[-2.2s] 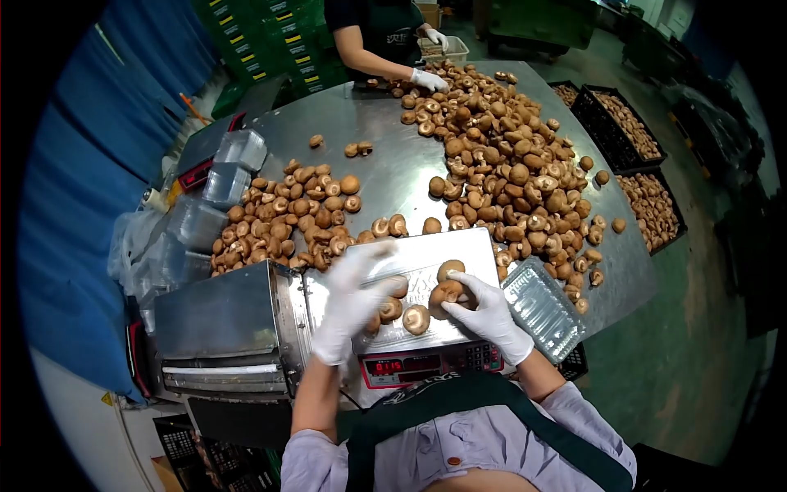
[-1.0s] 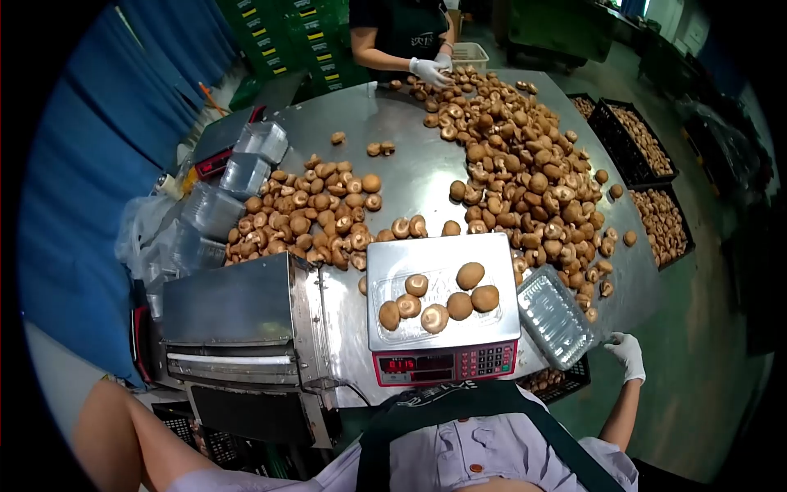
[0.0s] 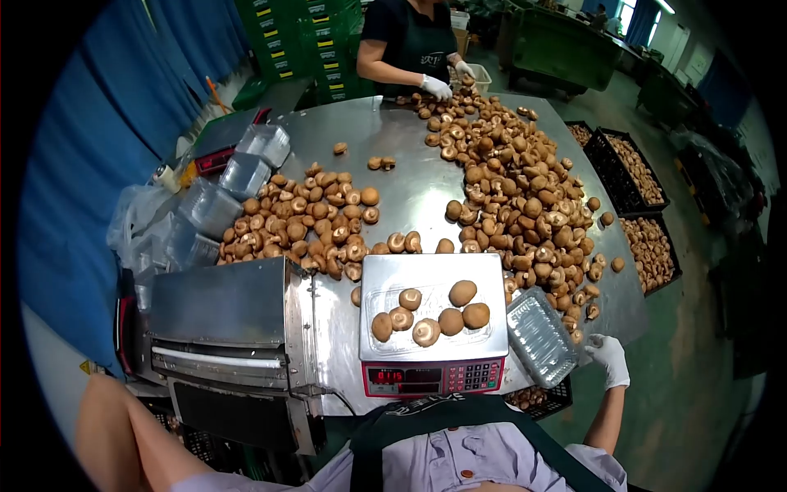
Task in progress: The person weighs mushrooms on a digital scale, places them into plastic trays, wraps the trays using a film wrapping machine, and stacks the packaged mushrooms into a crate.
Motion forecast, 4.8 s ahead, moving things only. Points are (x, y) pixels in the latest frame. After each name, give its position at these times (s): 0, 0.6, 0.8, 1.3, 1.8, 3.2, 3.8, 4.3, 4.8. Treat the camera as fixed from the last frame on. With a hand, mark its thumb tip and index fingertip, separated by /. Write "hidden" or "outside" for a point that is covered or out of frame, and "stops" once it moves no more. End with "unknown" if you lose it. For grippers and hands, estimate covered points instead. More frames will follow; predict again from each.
small handful of brown mushrooms: hidden hidden hidden (352, 254) (352, 254) (367, 249) (356, 222) (425, 291) (419, 305)
left hand: (469, 25)/(465, 9) (450, 13)/(444, 3) outside (322, 250)/(313, 240) (319, 250)/(317, 255) (364, 270)/(336, 246) (370, 235)/(356, 214) (419, 308)/(421, 271) (381, 304)/(376, 266)
right hand: (586, 351)/(593, 337) (582, 338)/(589, 324) (574, 312)/(578, 295) (392, 236)/(384, 226) (375, 221)/(380, 215) (396, 252)/(392, 224) (369, 231)/(364, 213) (435, 309)/(433, 270) (449, 328)/(446, 289)

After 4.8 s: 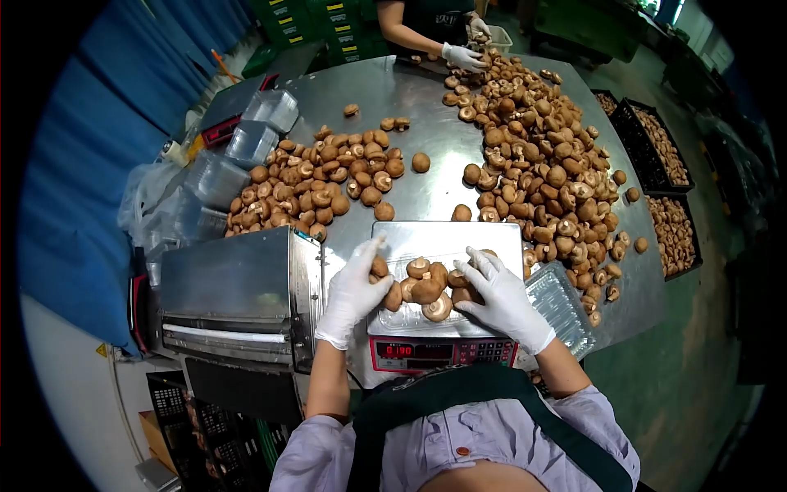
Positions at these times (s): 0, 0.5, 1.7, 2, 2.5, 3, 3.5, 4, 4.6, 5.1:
small handful of brown mushrooms: (428, 282) (446, 275) stops
brown mushroom: (379, 266) (350, 262) (339, 275) (340, 275) (347, 275) (355, 275) (364, 276) (361, 279) (351, 278) (341, 274)
left hand: (388, 277)/(384, 235) (355, 267)/(347, 248) (331, 262)/(335, 256) (332, 268)/(330, 261) (388, 310)/(384, 269) (390, 283)/(384, 255) (360, 274)/(355, 261) (364, 285)/(356, 270) (353, 283)/(345, 268) (343, 282)/(332, 266)
right hand: (462, 305)/(459, 263) (476, 296)/(476, 263) (414, 326)/(403, 300) (430, 313)/(424, 286) (478, 288)/(489, 258) (460, 296)/(472, 259) (482, 282)/(496, 251) (523, 275)/(534, 254) (526, 280)/(534, 262) (519, 281)/(526, 264)

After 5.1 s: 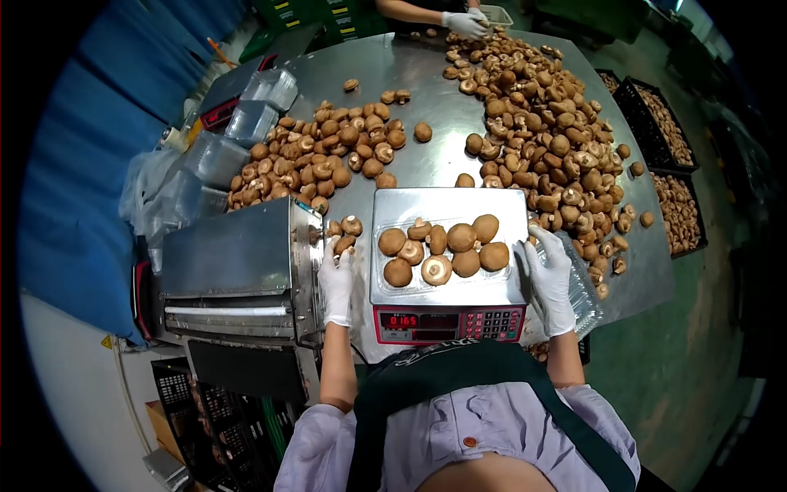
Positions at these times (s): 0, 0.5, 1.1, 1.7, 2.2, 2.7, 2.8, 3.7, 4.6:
clear plastic tray of mushrooms: (443, 252) (443, 252) (443, 252) (443, 252) (409, 255) (237, 256) (221, 255) (215, 263) (215, 263)
brown mushroom: (343, 245) (339, 241) (355, 258) hidden hidden (339, 266) stops
clear wrapping film: hidden hidden hidden hidden hidden hidden hidden (210, 319) (208, 245)
left hand: (345, 252)/(333, 237) (345, 249)/(333, 235) (360, 261)/(342, 243) (374, 261)/(369, 250) (336, 257)/(331, 242) (203, 255)/(205, 248) (193, 259)/(196, 254) (181, 319)/(183, 315) (180, 249)/(182, 232)
right hand: (525, 247)/(532, 229) (525, 246)/(530, 229) (516, 242)/(519, 233) (508, 249)/(511, 250) (483, 249)/(490, 251) (280, 243)/(296, 244) (259, 245)/(273, 244) (260, 325)/(257, 313) (236, 232)/(241, 219)

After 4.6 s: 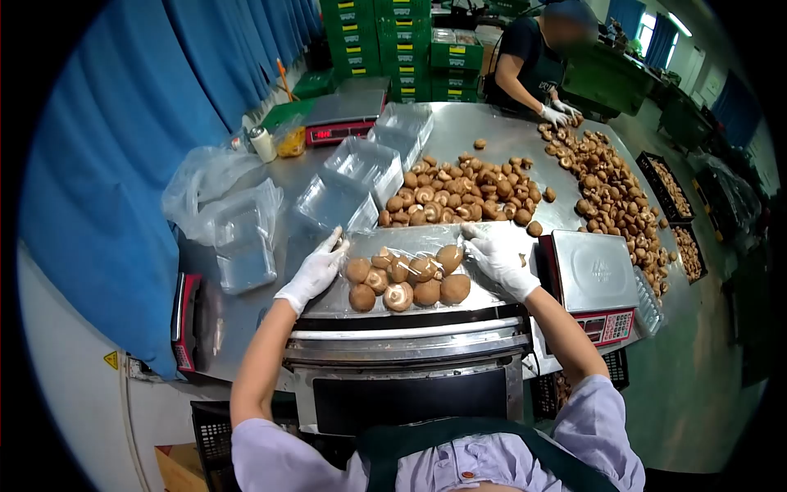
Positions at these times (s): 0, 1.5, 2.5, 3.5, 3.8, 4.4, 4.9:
clear plastic tray of mushrooms: (406, 278) (434, 438) (451, 468) (259, 453) (254, 428) hidden hidden
clear wrapping film: (403, 256) (435, 419) (447, 461) (259, 453) (254, 428) hidden hidden
left hand: (344, 255)/(345, 236) (358, 442)/(357, 440) (423, 445)/(432, 440) (254, 470)/(265, 462) (246, 435)/(259, 441) (241, 428)/(247, 425) (279, 381)/(271, 371)
right hand: (465, 243)/(461, 233) (506, 422)/(509, 420) (404, 454)/(397, 484) (378, 433)/(373, 432) (378, 434)/(373, 432) (439, 411)/(431, 403) (643, 302)/(646, 296)

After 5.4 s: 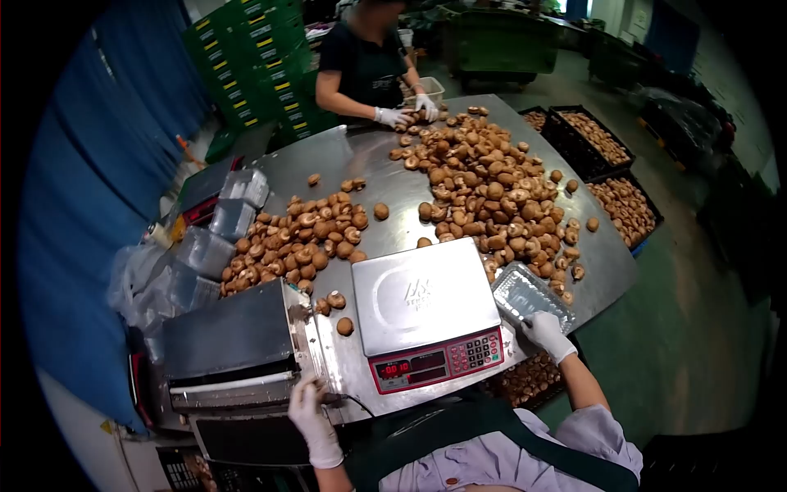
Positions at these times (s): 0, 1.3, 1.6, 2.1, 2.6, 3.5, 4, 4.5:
clear plastic tray: (531, 301) (424, 317) stops
large handful of brown mushrooms: hidden (341, 248) (341, 248) (334, 251) (325, 251) (409, 255) (428, 295) (409, 293)
left hand: (306, 385)/(310, 374) (306, 264)/(327, 260) (302, 264)/(325, 249) (301, 269)/(325, 248) (297, 264)/(319, 252) (379, 270)/(399, 255) (423, 309)/(404, 280) (389, 299)/(375, 276)
right hand: (521, 325)/(525, 325) (387, 177)/(386, 190) (331, 193)/(325, 202) (324, 212)/(321, 216) (316, 234)/(312, 223) (423, 258)/(430, 221) (449, 303)/(448, 277) (426, 315)/(420, 277)

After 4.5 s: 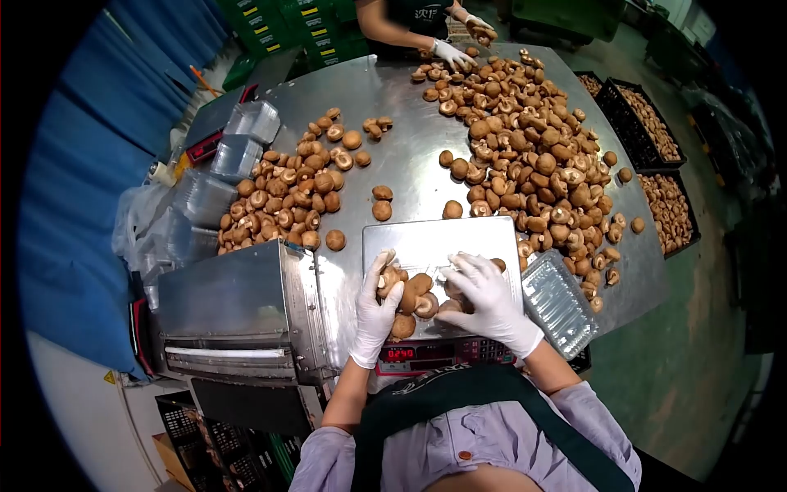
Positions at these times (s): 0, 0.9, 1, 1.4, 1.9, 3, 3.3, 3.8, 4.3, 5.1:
round brown mushroom: hidden hidden hidden hidden hidden hidden (483, 280) (516, 303) hidden hidden
left hand: (402, 286)/(390, 256) (412, 312)/(398, 271) (422, 314)/(412, 275) (400, 307)/(391, 277) (377, 288)/(366, 274) (446, 321)/(435, 284) (438, 322)/(432, 281) (411, 305)/(403, 276) (351, 256)/(344, 244) (404, 207)/(405, 183)
right hand: (443, 313)/(445, 268) (492, 287)/(496, 264) (483, 291)/(486, 271) (496, 291)/(502, 262) (418, 294)/(433, 269) (476, 302)/(467, 282) (486, 297)/(485, 270) (525, 319)/(523, 292) (587, 350)/(588, 341) (518, 265)/(517, 254)

